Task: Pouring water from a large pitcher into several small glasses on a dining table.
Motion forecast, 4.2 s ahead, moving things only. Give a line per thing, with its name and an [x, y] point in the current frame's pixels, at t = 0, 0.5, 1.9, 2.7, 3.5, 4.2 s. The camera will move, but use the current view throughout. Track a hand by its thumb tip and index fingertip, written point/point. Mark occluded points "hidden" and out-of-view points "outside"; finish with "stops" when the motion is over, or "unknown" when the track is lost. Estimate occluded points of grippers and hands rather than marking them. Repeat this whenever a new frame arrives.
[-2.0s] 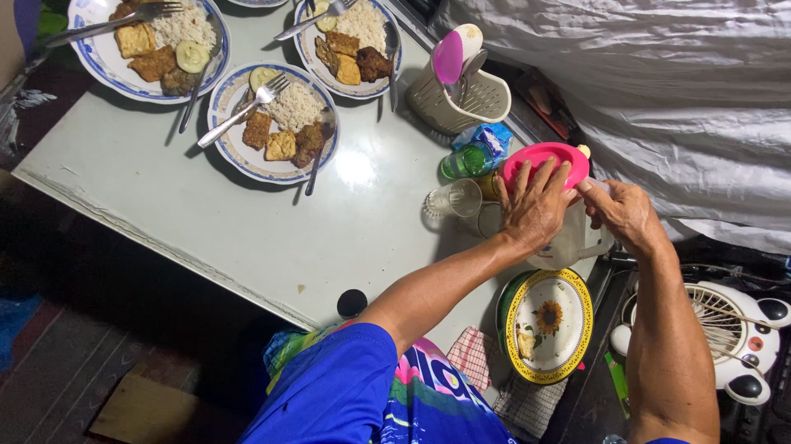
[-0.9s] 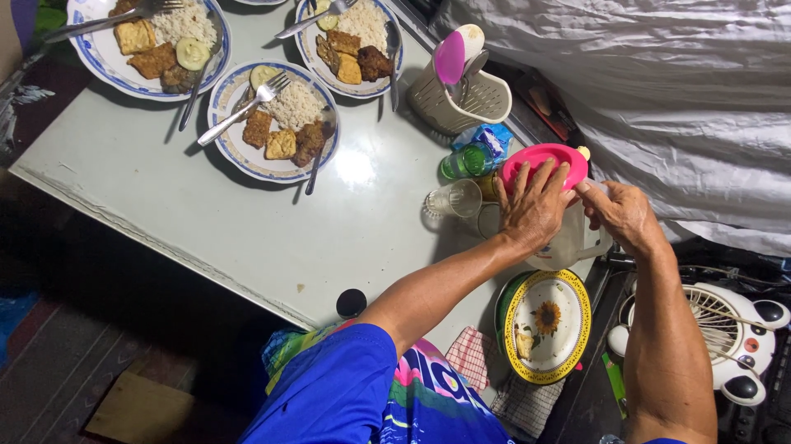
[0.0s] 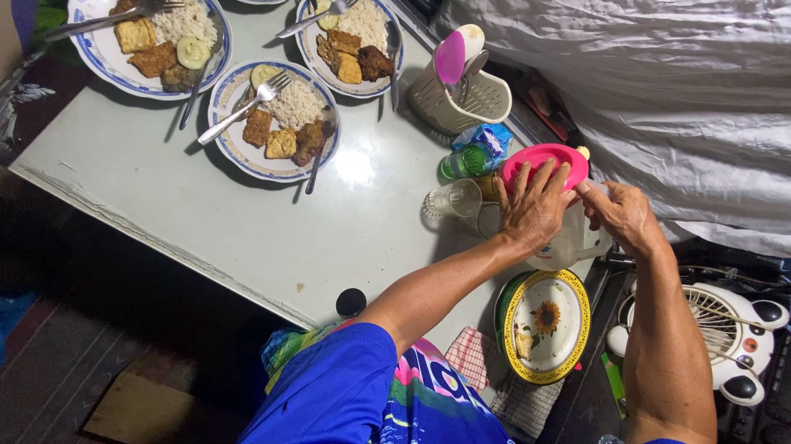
clear plastic pitcher with pink lid: [555, 205] [554, 204] [546, 200] [559, 211] [578, 221] [567, 193]
left hand: [569, 196]/[565, 166] [569, 196]/[564, 165] [571, 201]/[566, 170] [578, 235]/[589, 206] [589, 244]/[616, 229] [574, 219]/[599, 201]
right hand: [580, 185]/[592, 213] [580, 185]/[591, 212] [582, 192]/[584, 213] [596, 231]/[585, 239] [602, 237]/[585, 247] [602, 215]/[575, 222]

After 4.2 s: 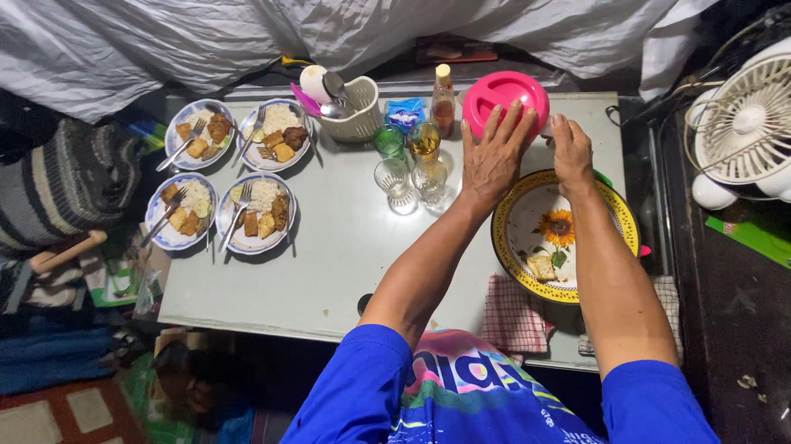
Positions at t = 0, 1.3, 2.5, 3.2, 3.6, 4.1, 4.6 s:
clear plastic pitcher with pink lid: [503, 125] [501, 143] [495, 140] stops
left hand: [525, 141]/[530, 110] [521, 153]/[531, 127] [522, 152]/[519, 126] [510, 139]/[492, 115] [506, 132]/[484, 109] stops
right hand: [555, 114]/[547, 136] [557, 133]/[551, 145] [545, 133]/[540, 147] [525, 119]/[546, 132] [513, 111]/[540, 121] [511, 110]/[539, 118] [513, 108]/[542, 115]

